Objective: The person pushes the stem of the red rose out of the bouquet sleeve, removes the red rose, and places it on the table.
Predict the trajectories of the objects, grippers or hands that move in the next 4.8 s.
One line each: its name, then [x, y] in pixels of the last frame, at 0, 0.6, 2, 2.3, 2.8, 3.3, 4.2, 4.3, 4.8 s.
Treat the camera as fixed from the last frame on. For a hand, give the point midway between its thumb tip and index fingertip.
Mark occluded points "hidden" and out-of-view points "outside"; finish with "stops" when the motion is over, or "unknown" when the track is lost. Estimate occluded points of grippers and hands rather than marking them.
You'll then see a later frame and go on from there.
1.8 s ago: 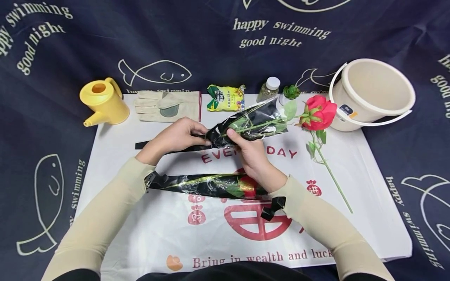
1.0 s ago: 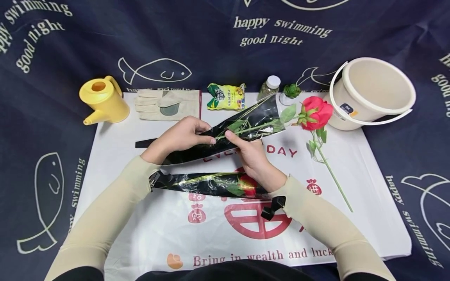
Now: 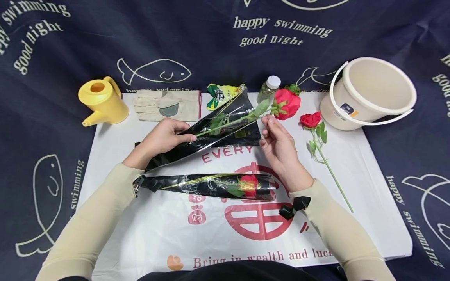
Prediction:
red rose with stem: [247, 118] [252, 125] [286, 116] [310, 119] [305, 142] [305, 152] stops
black plastic bouquet sleeve: [205, 136] [207, 137] [194, 146] [193, 146] [190, 147] [188, 148] [190, 151] stops
left hand: [194, 139] [200, 141] [191, 150] [188, 152] [188, 153] [190, 154] [191, 156] stops
right hand: [274, 118] [277, 118] [310, 105] [321, 102] [310, 121] [307, 134] [307, 137] [308, 138] [303, 126]

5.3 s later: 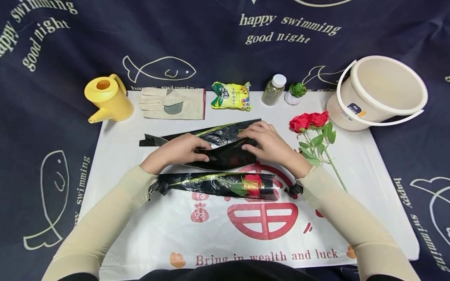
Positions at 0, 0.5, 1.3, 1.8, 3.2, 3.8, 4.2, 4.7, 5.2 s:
black plastic bouquet sleeve: [211, 155] [209, 159] [200, 157] [204, 158] stops
red rose with stem: [222, 185] [222, 185] [222, 185] [222, 185] [222, 185] [221, 188] [224, 172] [227, 152] [230, 133]
black plastic bouquet sleeve: [210, 184] [210, 184] [210, 184] [210, 184] [211, 185] [210, 190] [211, 175] [213, 152] [216, 138]
left hand: [214, 156] [194, 157] [182, 149] [187, 152] [204, 185] [206, 180] [205, 171] [202, 151] [198, 138]
right hand: [245, 142] [255, 145] [254, 148] [259, 145] [235, 188] [236, 188] [241, 173] [246, 153] [247, 158]

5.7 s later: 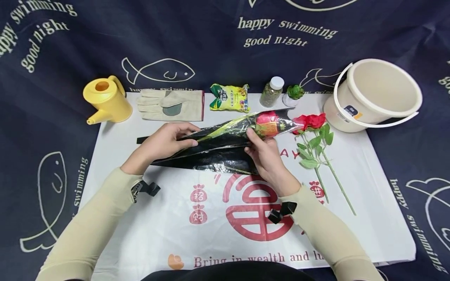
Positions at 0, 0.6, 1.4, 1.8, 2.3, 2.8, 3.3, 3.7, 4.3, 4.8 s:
red rose with stem: [236, 132] [239, 132] [244, 134] [251, 131] [260, 129] [260, 128] [260, 129] [261, 129] [273, 121] [275, 118]
black plastic bouquet sleeve: [221, 137] [221, 137] [218, 140] [223, 138] [229, 136] [229, 135] [224, 139] [221, 140] [230, 133] [234, 129]
left hand: [203, 137] [202, 143] [210, 143] [208, 142] [204, 139] [206, 141] [207, 143] [211, 145] [204, 140] [204, 138]
right hand: [255, 128] [254, 127] [239, 134] [251, 130] [265, 122] [269, 122] [254, 127] [244, 132] [263, 116] [270, 114]

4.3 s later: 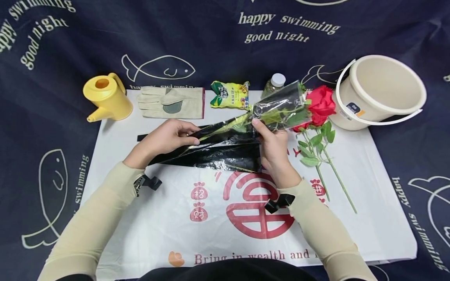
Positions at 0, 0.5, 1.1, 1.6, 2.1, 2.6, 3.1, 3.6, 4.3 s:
red rose with stem: [274, 119] [276, 116] [285, 114] [282, 118] [302, 108] [286, 119] [277, 120] [253, 111] [256, 115]
black plastic bouquet sleeve: [231, 131] [234, 127] [229, 132] [221, 136] [225, 131] [224, 137] [221, 139] [208, 133] [209, 136]
left hand: [204, 138] [204, 136] [211, 139] [209, 141] [198, 140] [214, 147] [212, 152] [197, 146] [201, 147]
right hand: [264, 114] [271, 112] [254, 121] [243, 125] [260, 115] [249, 126] [242, 132] [293, 121] [287, 112]

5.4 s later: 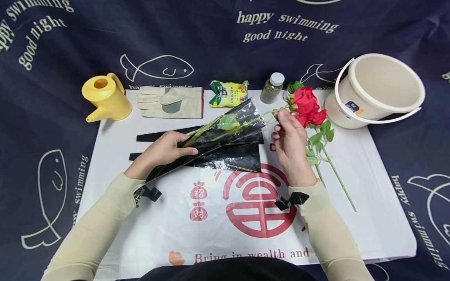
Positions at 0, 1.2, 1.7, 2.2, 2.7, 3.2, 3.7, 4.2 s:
red rose with stem: [264, 116] [315, 116] [293, 158] [291, 163] [291, 161] [289, 159] [285, 150] [285, 150]
black plastic bouquet sleeve: [209, 139] [189, 164] [190, 167] [192, 169] [196, 171] [197, 170] [199, 174] [202, 187]
left hand: [200, 152] [184, 173] [186, 177] [187, 181] [191, 181] [192, 182] [196, 184] [182, 179]
right hand: [285, 112] [335, 89] [294, 135] [290, 139] [289, 137] [288, 130] [250, 160] [255, 172]

